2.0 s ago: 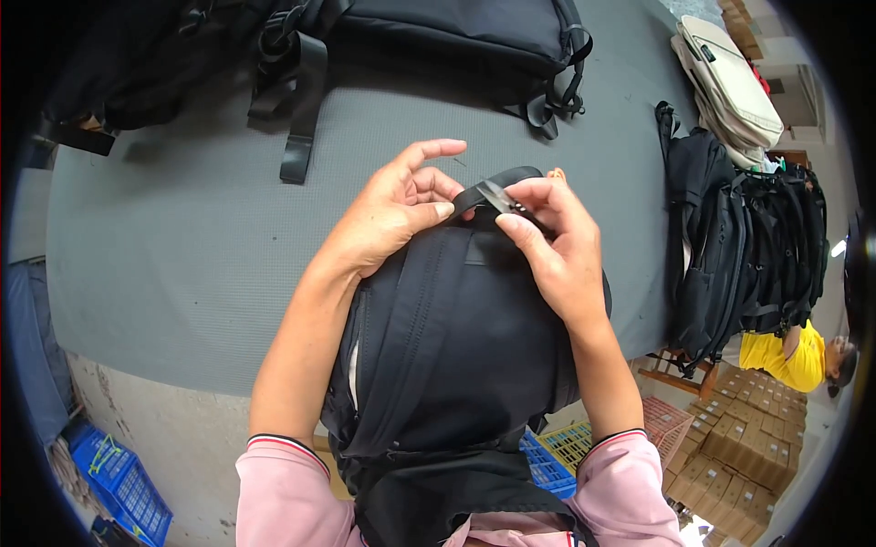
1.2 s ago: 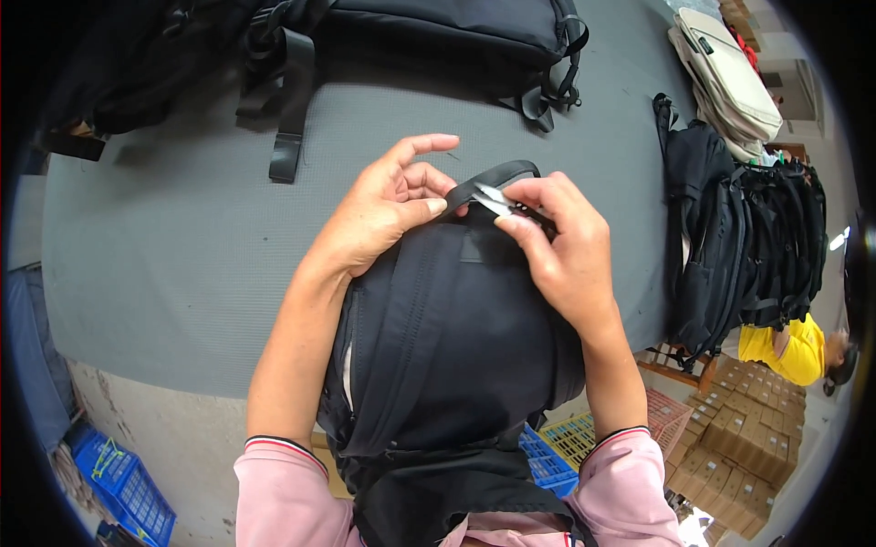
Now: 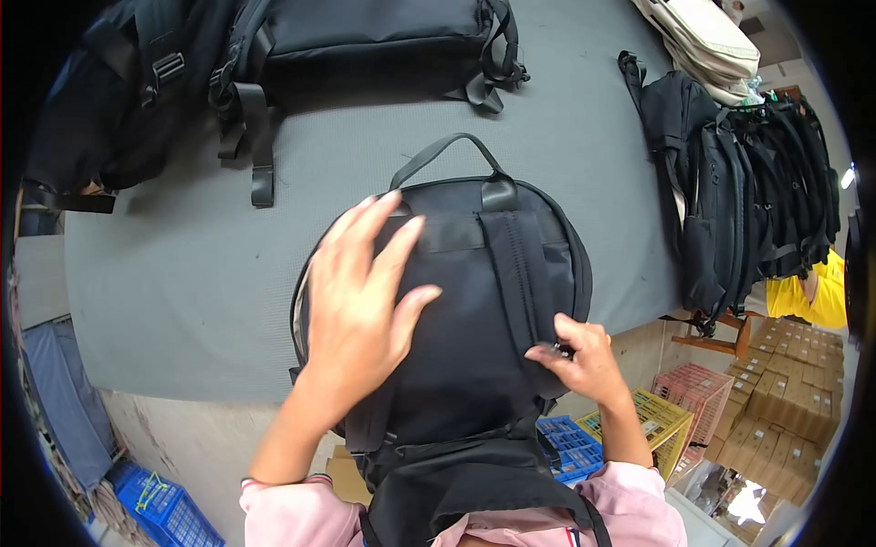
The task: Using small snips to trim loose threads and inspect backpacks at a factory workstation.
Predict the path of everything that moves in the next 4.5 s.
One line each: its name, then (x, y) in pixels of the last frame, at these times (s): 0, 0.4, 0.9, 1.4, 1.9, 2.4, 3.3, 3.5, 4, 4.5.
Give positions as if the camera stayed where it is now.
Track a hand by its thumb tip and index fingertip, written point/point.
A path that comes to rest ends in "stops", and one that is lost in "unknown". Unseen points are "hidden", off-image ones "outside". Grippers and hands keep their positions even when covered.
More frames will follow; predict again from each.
black backpack with beige lining: (449, 309) (459, 322) (459, 323) (461, 339) (457, 343) (453, 343) (436, 323) (436, 324) (439, 335) (457, 351)
thread snips with orange cord: (558, 350) (553, 382) (568, 249) (610, 273) (548, 280) (537, 273) (548, 274) (479, 232) (418, 207) (421, 227)
left hand: (425, 293)/(416, 224) (468, 277)/(464, 207) (462, 249)/(459, 193) (487, 276)/(490, 243) (476, 262)/(470, 250) (472, 261)/(468, 253) (390, 294)/(349, 213) (394, 293)/(361, 217) (382, 284)/(369, 271) (397, 289)/(390, 288)
right hand: (527, 354)/(572, 345) (527, 384)/(564, 373) (541, 258)/(544, 250) (568, 292)/(574, 252) (537, 292)/(557, 266) (533, 280)/(546, 267) (536, 269)/(539, 236) (472, 230)/(444, 201) (396, 225)/(411, 219) (400, 237)/(401, 235)

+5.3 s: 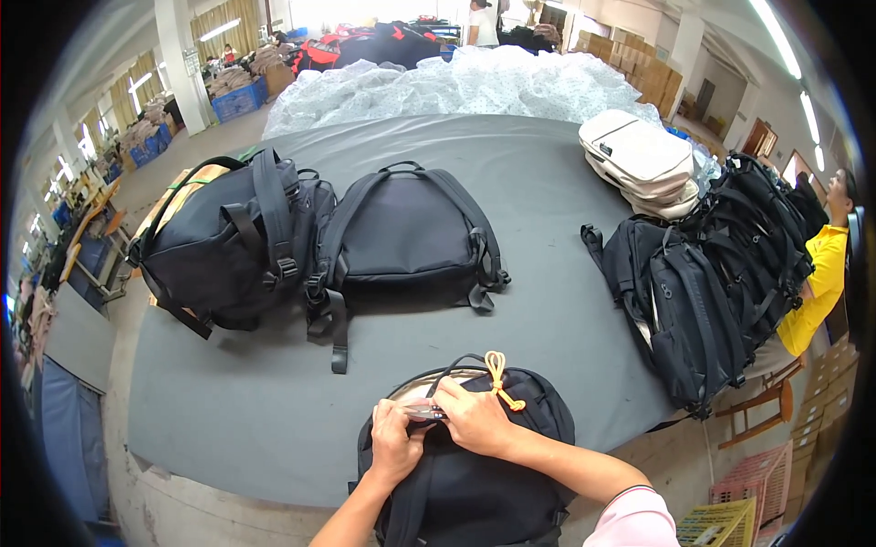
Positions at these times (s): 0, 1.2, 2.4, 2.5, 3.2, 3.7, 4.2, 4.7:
black backpack with beige lining: (465, 472) (466, 484) (452, 465) stops
thread snips with orange cord: (431, 412) (454, 418) (473, 422) (470, 421) (469, 420) (477, 420) (474, 420) (470, 415)
left hand: (431, 422)/(424, 409) (421, 434)/(423, 434) unknown
right hand: (441, 412)/(440, 404) (443, 419)/(449, 411) (477, 427)/(474, 415) (475, 428)/(475, 414) (469, 423)/(474, 414) (475, 425)/(477, 412) (474, 425)/(479, 414) (470, 420)/(469, 411)

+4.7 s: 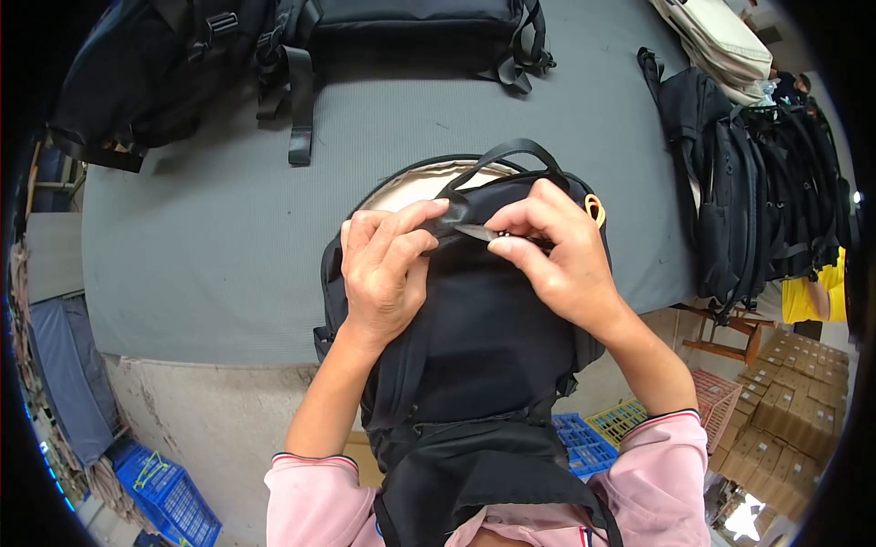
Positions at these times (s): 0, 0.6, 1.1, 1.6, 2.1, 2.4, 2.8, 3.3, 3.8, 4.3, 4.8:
black backpack with beige lining: (463, 301) (479, 292) (483, 281) (502, 291) (480, 266) (473, 264) (463, 282) (465, 309) (471, 360) (479, 360) (497, 343)
thread snips with orange cord: (500, 237) (523, 249) (622, 266) (638, 364) (609, 192) (602, 189) (589, 193) (600, 208) (493, 327) (502, 278) (554, 350)
left hand: (423, 244)/(428, 242) (433, 175)/(427, 167) (344, 174)/(349, 171) (374, 428)/(358, 383) (363, 122)/(364, 137) (365, 115)/(372, 134) (364, 113)/(372, 138) (338, 143)/(363, 161) (471, 170)/(484, 178) (507, 403)/(477, 368) (491, 384)/(475, 371)
right hand: (499, 244)/(499, 229) (494, 259)/(495, 229) (607, 250)/(602, 248) (615, 398)/(632, 373) (585, 186)/(589, 202) (574, 184)/(581, 198) (560, 186)/(567, 199) (567, 202)/(570, 198) (463, 327)/(505, 319) (463, 285)/(469, 271) (521, 352)/(514, 339)

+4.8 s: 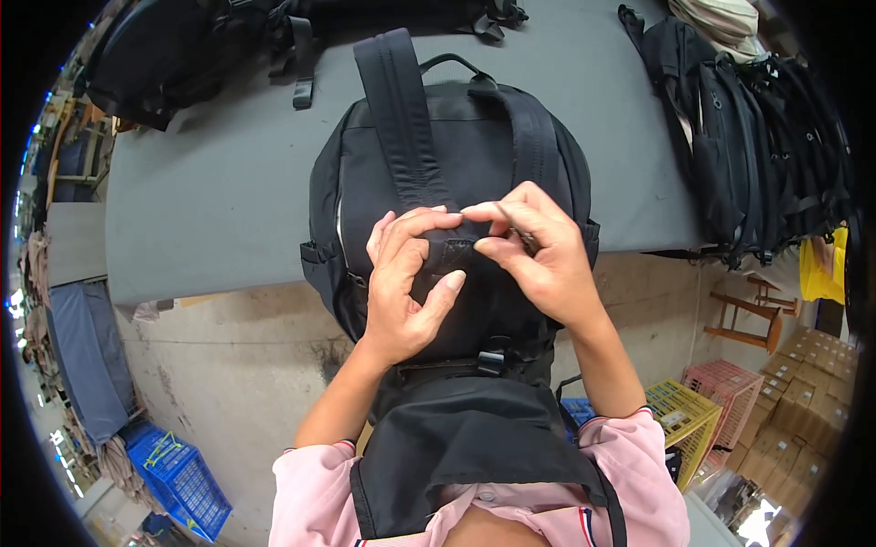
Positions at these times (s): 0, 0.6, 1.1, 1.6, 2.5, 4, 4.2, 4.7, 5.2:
black backpack with beige lining: (452, 212) (456, 206) (456, 203) (453, 203) (448, 209) (434, 208) (436, 212) stops
thread snips with orange cord: (521, 235) (530, 265) (502, 259) (506, 267) (500, 286) (503, 266) (545, 266) (473, 264) (480, 261)
left hand: (460, 279)/(441, 262) (464, 278)/(450, 251) (468, 280)/(454, 249) (462, 282)/(450, 253) (449, 280)/(442, 259) (458, 283)/(448, 256) (441, 280)/(429, 249) (442, 309)/(430, 244) (438, 300)/(423, 241)
right hand: (487, 239)/(475, 220) (499, 271)/(512, 245) (489, 264)/(500, 238) (487, 269)/(497, 246) (481, 290)/(491, 265) (495, 260)/(470, 223) (514, 244)/(506, 229) (469, 275)/(468, 249) (471, 269)/(472, 244)

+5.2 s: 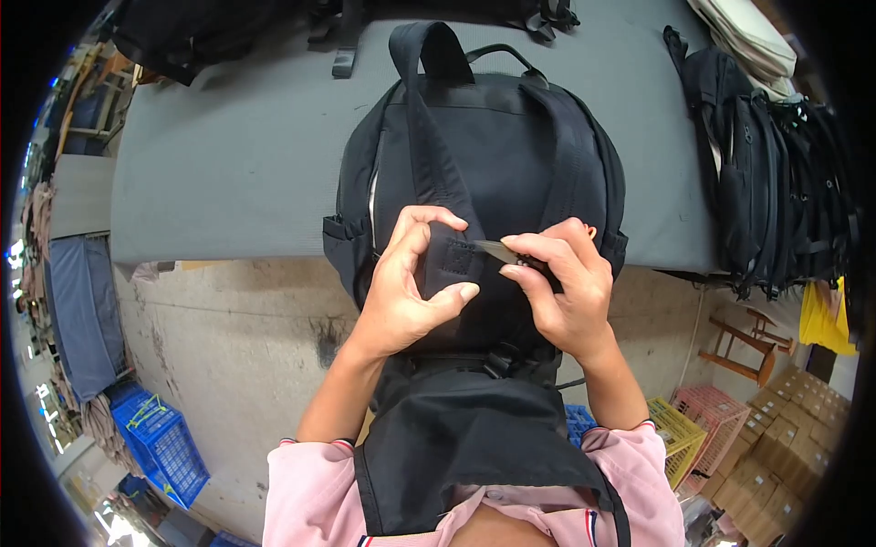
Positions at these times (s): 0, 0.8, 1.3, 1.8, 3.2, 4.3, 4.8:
black backpack with beige lining: (479, 205) (465, 213) (444, 225) (447, 212) (445, 206) (459, 209) (483, 227)
thread snips with orange cord: (519, 258) (454, 238) (465, 263) (458, 233) (471, 277) (489, 305) (452, 394)
left hand: (470, 293)/(462, 231) (356, 328)/(373, 341) (360, 323)/(357, 312) (431, 292)/(444, 278) (421, 296)/(433, 248) (432, 304)/(441, 272) (553, 64)/(561, 45)
right hand: (508, 265)/(515, 240) (456, 235)/(433, 221) (447, 270)/(425, 255) (425, 256)/(433, 236) (458, 276)/(444, 244) (488, 313)/(494, 291) (459, 372)/(432, 353)

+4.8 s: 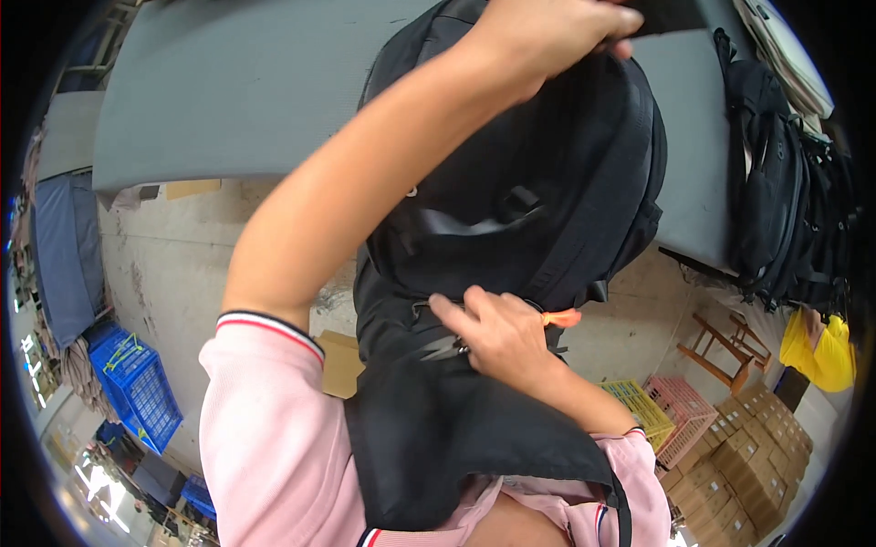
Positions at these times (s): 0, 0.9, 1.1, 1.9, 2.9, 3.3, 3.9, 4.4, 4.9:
black backpack with beige lining: (527, 164) (517, 169) (581, 157) (618, 66) (670, 94) (690, 93) (687, 95) (666, 95) (644, 98)
thread snips with orange cord: (461, 347) (484, 258) (572, 238) (623, 104) (650, 238) (668, 257) (668, 247) (661, 276) (627, 244)
left hand: (639, 17)/(646, 4) (394, 214)/(412, 236) (438, 164)/(478, 179) (529, 127)/(551, 129) (601, 193)/(600, 160) (628, 198)/(621, 169) (633, 209)/(627, 175) (616, 227)/(615, 178) (594, 190)/(594, 173)
right hand: (470, 324)/(445, 298) (446, 255)/(447, 237) (504, 218)/(522, 214) (585, 88)/(589, 121) (640, 221)/(655, 198) (667, 245)/(701, 215) (668, 240)/(700, 220) (654, 252)/(683, 228) (626, 227)/(643, 214)

